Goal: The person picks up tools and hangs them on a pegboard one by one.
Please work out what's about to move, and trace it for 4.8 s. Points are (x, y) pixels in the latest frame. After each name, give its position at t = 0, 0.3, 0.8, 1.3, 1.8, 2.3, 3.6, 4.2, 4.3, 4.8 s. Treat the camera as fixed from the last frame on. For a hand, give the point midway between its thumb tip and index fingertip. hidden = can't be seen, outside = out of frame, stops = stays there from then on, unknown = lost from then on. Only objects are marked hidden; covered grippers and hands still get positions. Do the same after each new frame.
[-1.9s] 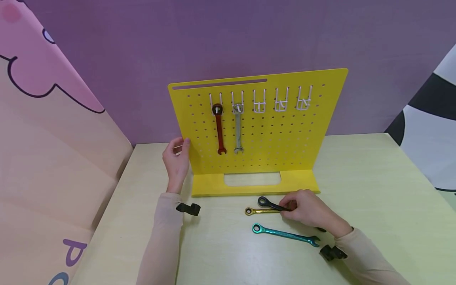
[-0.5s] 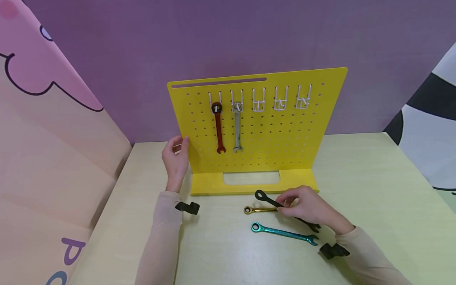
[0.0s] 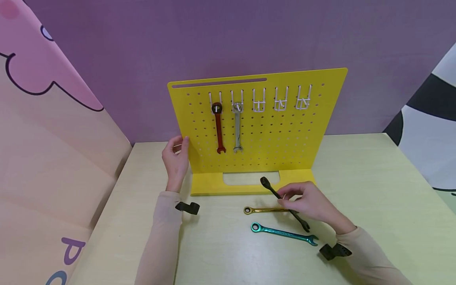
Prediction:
black wrench: (286, 203) (284, 197) (286, 191) (285, 185) (278, 182) (271, 175) (265, 157) (261, 149) (260, 148) (259, 142)
right hand: (284, 197) (286, 190) (289, 182) (289, 177) (283, 174) (278, 169) (271, 144) (267, 136) (266, 135) (265, 130)

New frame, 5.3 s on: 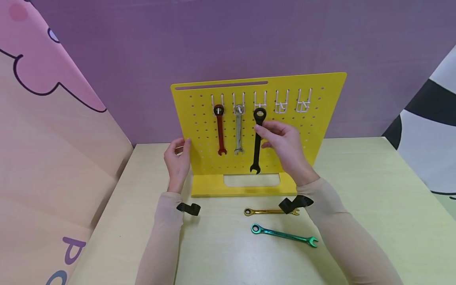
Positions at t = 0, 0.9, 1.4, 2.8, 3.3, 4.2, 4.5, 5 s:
black wrench: (257, 142) (256, 138) (254, 138) (259, 133) stops
right hand: (264, 127) (263, 122) (262, 122) (259, 160) (263, 173) (277, 201) (278, 211) (279, 228)

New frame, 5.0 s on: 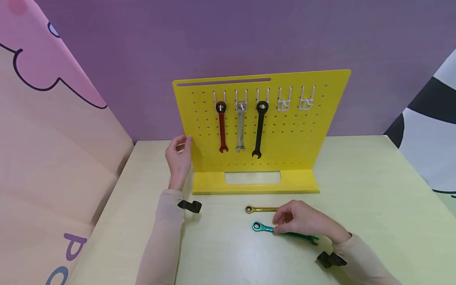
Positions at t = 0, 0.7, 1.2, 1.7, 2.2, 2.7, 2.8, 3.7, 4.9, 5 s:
green wrench: (286, 233) (286, 232) (287, 231) (286, 224) (282, 213) (278, 207) (278, 206) (271, 195) (271, 177) (271, 175)
right hand: (280, 226) (286, 232) (289, 231) (287, 223) (284, 214) (281, 205) (281, 204) (276, 191) (276, 173) (276, 172)

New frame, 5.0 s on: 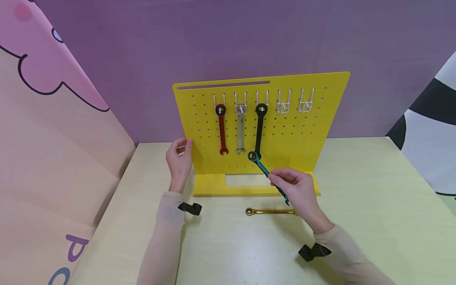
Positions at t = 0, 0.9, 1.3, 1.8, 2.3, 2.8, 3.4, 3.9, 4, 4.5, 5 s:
green wrench: (271, 177) (270, 170) (272, 169) (280, 157) (286, 144) (290, 138) (290, 137) (289, 134) (289, 134) (287, 133) (281, 130)
right hand: (276, 174) (276, 167) (278, 164) (286, 153) (292, 142) (297, 135) (296, 134) (296, 131) (295, 131) (294, 130) (288, 130)

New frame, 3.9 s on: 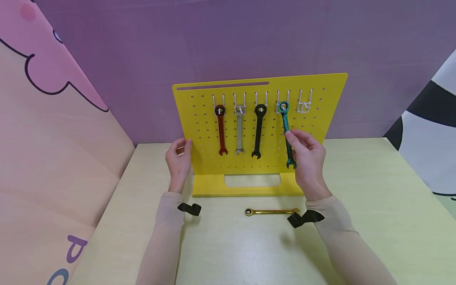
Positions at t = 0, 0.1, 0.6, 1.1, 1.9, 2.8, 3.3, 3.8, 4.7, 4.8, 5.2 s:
green wrench: (288, 135) (288, 134) (285, 134) (280, 131) (277, 127) stops
right hand: (295, 132) (294, 131) (293, 130) (287, 131) (285, 136) (284, 142) (282, 148) (284, 157) (281, 188) (281, 192) (280, 203)

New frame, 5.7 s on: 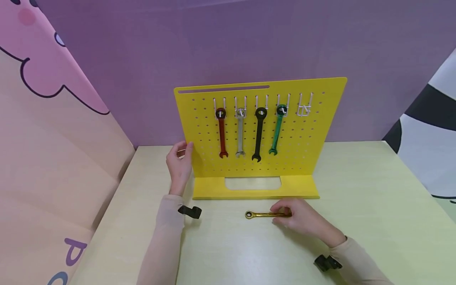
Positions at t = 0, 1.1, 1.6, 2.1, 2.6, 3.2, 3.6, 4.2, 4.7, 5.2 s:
gold wrench: (273, 215) (275, 218) (275, 218) (275, 219) (276, 215) (276, 211) (277, 207) (278, 201) (279, 198) (281, 191)
right hand: (278, 215) (281, 217) (282, 217) (282, 218) (282, 215) (282, 211) (282, 207) (284, 202) (284, 199) (286, 192)

